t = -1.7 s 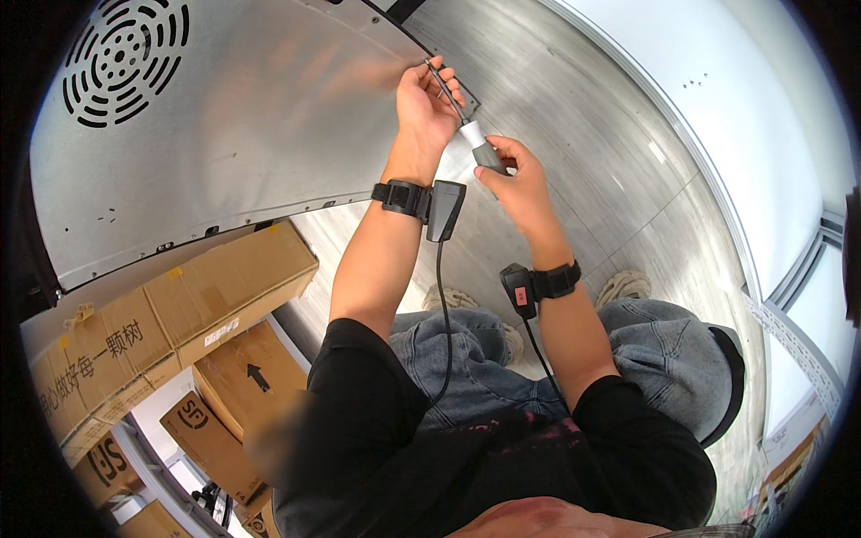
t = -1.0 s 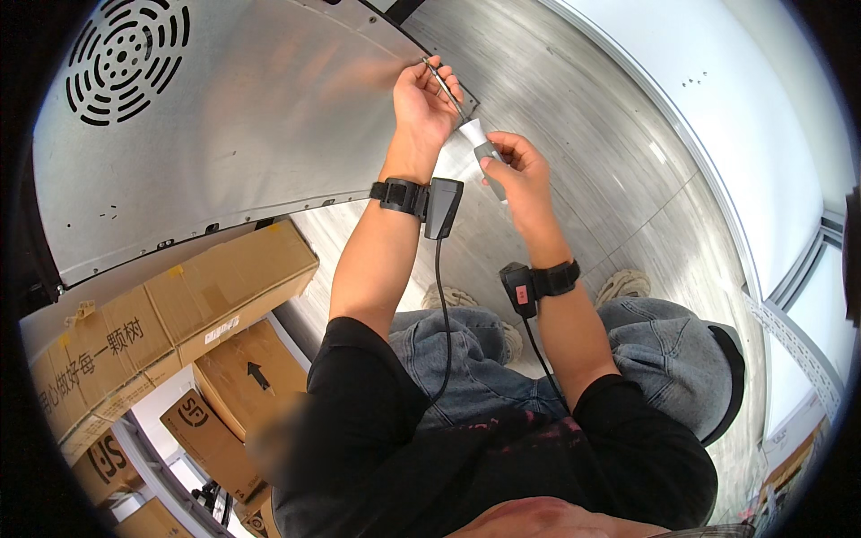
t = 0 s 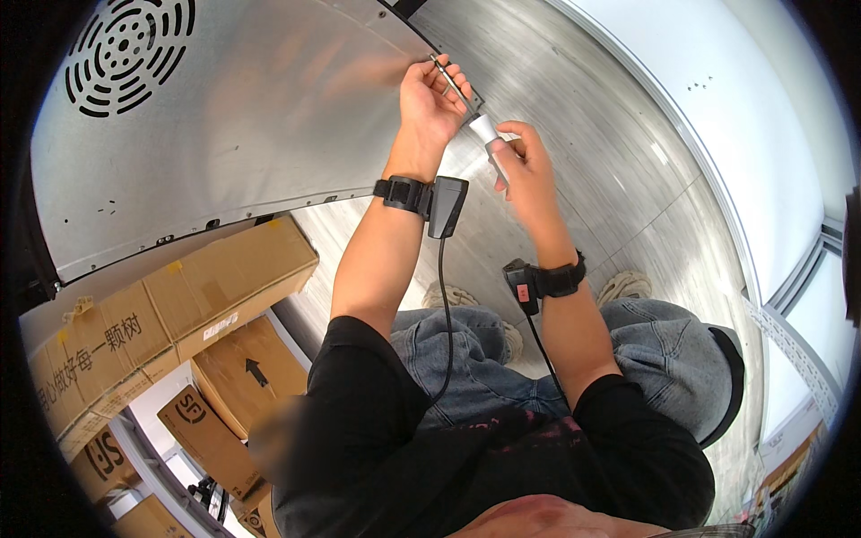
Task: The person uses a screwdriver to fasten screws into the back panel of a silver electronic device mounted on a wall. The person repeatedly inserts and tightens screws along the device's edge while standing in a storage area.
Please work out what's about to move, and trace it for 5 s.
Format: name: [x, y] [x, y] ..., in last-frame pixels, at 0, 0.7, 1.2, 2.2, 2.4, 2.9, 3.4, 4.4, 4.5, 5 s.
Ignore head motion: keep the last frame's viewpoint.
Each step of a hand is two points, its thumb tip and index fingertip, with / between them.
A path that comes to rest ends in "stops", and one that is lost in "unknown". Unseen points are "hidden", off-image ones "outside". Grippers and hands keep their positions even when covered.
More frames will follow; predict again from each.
gray and white screwdriver: [483, 129] [559, 138] [661, 177] [653, 191] [608, 161] [515, 148] [509, 145] [517, 140] stops
small metal screw: [432, 56] [551, 46] hidden hidden [702, 94] stops
left hand: [430, 64]/[445, 58] [521, 52]/[536, 50] [668, 89]/[672, 93] [650, 78]/[646, 69] [593, 85]/[603, 93] [472, 102]/[487, 99] [468, 99]/[480, 95] [479, 94]/[487, 90] [481, 93]/[486, 92] [495, 96]/[497, 104]
right hand: [488, 154]/[499, 133] [570, 163]/[568, 147] [664, 202]/[660, 190] [652, 214]/[649, 203] [615, 184]/[610, 175] [538, 173]/[532, 162] [537, 166]/[530, 160] [554, 158]/[532, 159] [553, 158]/[535, 158] [550, 160]/[542, 154]

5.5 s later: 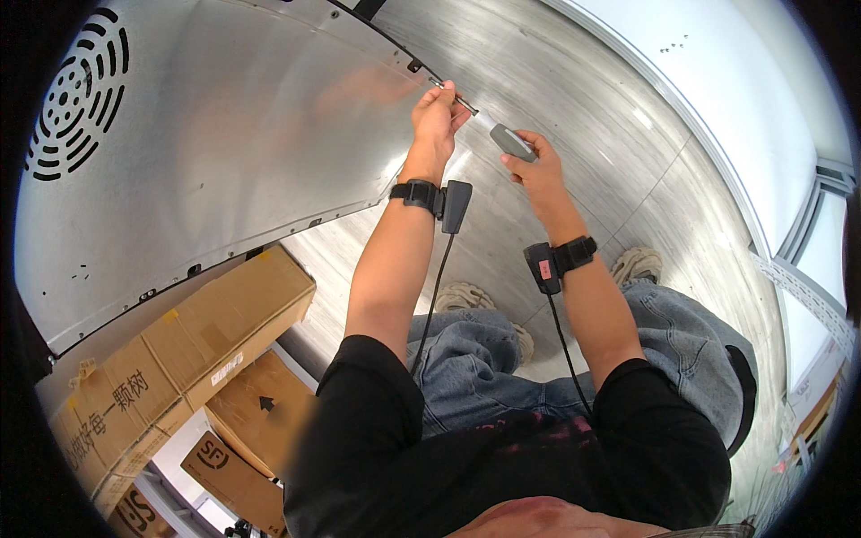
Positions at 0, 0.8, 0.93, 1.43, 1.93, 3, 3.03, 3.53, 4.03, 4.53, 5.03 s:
gray and white screwdriver: [486, 121] [483, 129] [480, 130] [479, 133] [478, 135] [478, 135] [477, 136] [478, 134] [477, 137] [524, 133] [640, 149]
small metal screw: hidden hidden hidden hidden hidden [433, 79] [432, 78] [432, 79] [434, 80] [485, 70] hidden
left hand: [450, 84]/[453, 87] [445, 86]/[443, 87] [444, 86]/[444, 85] [441, 84]/[445, 84] [438, 85]/[443, 83] [427, 83]/[439, 80] [428, 83]/[439, 80] [428, 83]/[440, 78] [428, 83]/[441, 80] [478, 70]/[488, 66] [627, 46]/[628, 48]
right hand: [506, 150]/[512, 136] [511, 150]/[505, 142] [515, 150]/[503, 147] [508, 152]/[500, 148] [506, 159]/[499, 144] [497, 159]/[496, 145] [497, 159]/[497, 144] [500, 158]/[495, 145] [496, 164]/[493, 150] [545, 158]/[534, 148] [649, 181]/[636, 165]

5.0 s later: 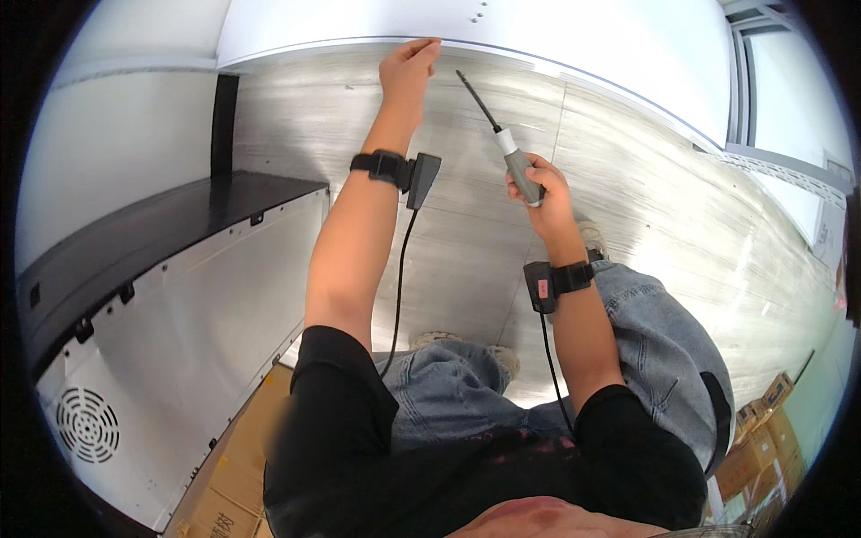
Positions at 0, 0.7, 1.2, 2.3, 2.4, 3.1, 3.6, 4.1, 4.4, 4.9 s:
gray and white screwdriver: [506, 141] [516, 145] [415, 188] [379, 206] [381, 204] [379, 202] [376, 202] [376, 201] [376, 199] [382, 197]
left hand: [433, 46]/[439, 44] [449, 33]/[444, 20] [366, 157]/[380, 147] [340, 188]/[340, 181] [341, 187]/[340, 180] [339, 185]/[338, 179] stops
right hand: [530, 169]/[510, 159] [536, 171]/[520, 162] [441, 201]/[434, 197] [415, 212]/[412, 214] [417, 210]/[414, 214] [420, 203]/[417, 219] [415, 205]/[410, 210] [417, 203]/[412, 215] [419, 199]/[414, 216] [407, 215]/[409, 201]

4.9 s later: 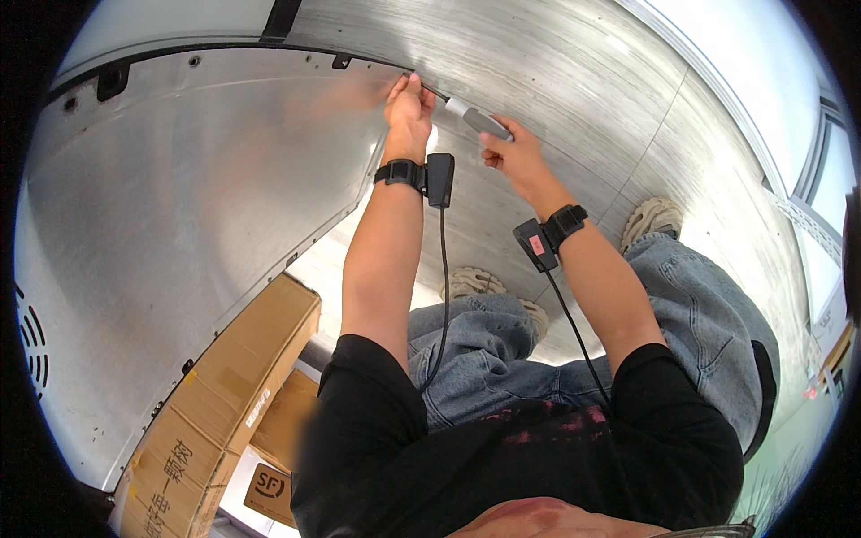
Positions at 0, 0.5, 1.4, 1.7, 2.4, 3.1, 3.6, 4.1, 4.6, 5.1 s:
gray and white screwdriver: [457, 106] [458, 105] [457, 109] [454, 112] [452, 115] [452, 115] [456, 112] [456, 116] [526, 95] [617, 110]
small metal screw: hidden hidden hidden hidden [405, 75] [406, 74] [407, 72] [408, 78] [478, 29] outside
left hand: [414, 76]/[408, 76] [415, 76]/[412, 75] [410, 75]/[412, 72] [408, 75]/[411, 73] [401, 74]/[411, 72] [401, 76]/[411, 69] [401, 76]/[412, 69] [402, 79]/[412, 71] [469, 28]/[480, 23] outside
right hand: [486, 132]/[486, 120] [489, 121]/[488, 109] [484, 127]/[488, 117] [486, 124]/[483, 121] [474, 134]/[473, 127] [473, 129]/[473, 126] [473, 129]/[475, 121] [475, 128]/[475, 126] [542, 111]/[531, 112] [628, 129]/[613, 126]

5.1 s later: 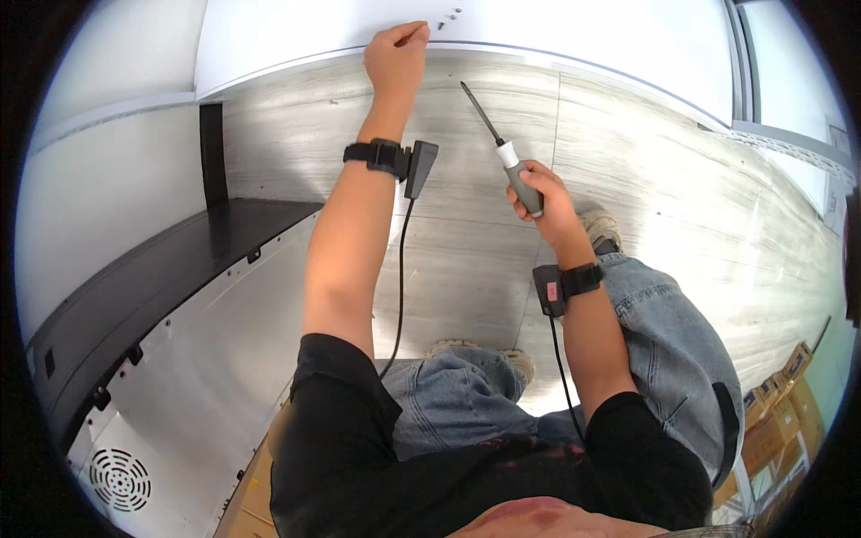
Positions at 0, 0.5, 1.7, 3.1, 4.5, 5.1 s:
gray and white screwdriver: [507, 155] [520, 161] [300, 416] [263, 529] outside outside
small metal screw: [387, 85] [430, 27] hidden hidden hidden hidden
small metal screw: hidden hidden hidden [183, 475] [188, 500] [186, 499]
left hand: [427, 30]/[423, 26] [426, 30]/[422, 20] [222, 430]/[223, 417] [190, 483]/[178, 473] [193, 494]/[192, 491] [195, 503]/[195, 498]
right hand: [524, 170]/[512, 172] [534, 179]/[523, 179] [341, 448]/[314, 407] outside outside outside

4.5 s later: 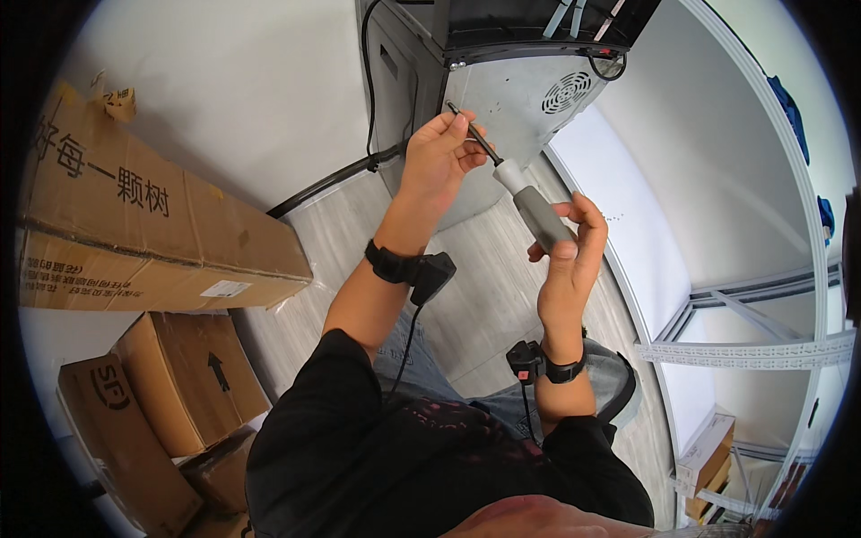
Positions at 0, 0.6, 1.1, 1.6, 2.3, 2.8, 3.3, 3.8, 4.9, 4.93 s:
gray and white screwdriver: [511, 178] [507, 179] [506, 187] [496, 195] [494, 196] [501, 206] [577, 218] [630, 250] [607, 265] [606, 265]
small metal screw: [449, 104] [450, 102] [451, 104] [452, 102] [450, 103] [450, 111] [492, 148] [574, 208] [573, 215] [572, 216]
left hand: [459, 114]/[471, 117] [464, 114]/[479, 119] [464, 117]/[480, 120] [464, 122]/[479, 120] [461, 121]/[476, 113] [451, 118]/[474, 112] [507, 144]/[516, 147] [594, 205]/[593, 208] [587, 217]/[585, 216] [587, 217]/[585, 215]
right hand: [537, 236]/[570, 200] [521, 246]/[569, 203] [523, 243]/[557, 211] [529, 240]/[524, 210] [520, 240]/[513, 210] [528, 249]/[520, 220] [613, 241]/[600, 228] [647, 260]/[637, 252] [615, 277]/[609, 272] [614, 277]/[608, 272]

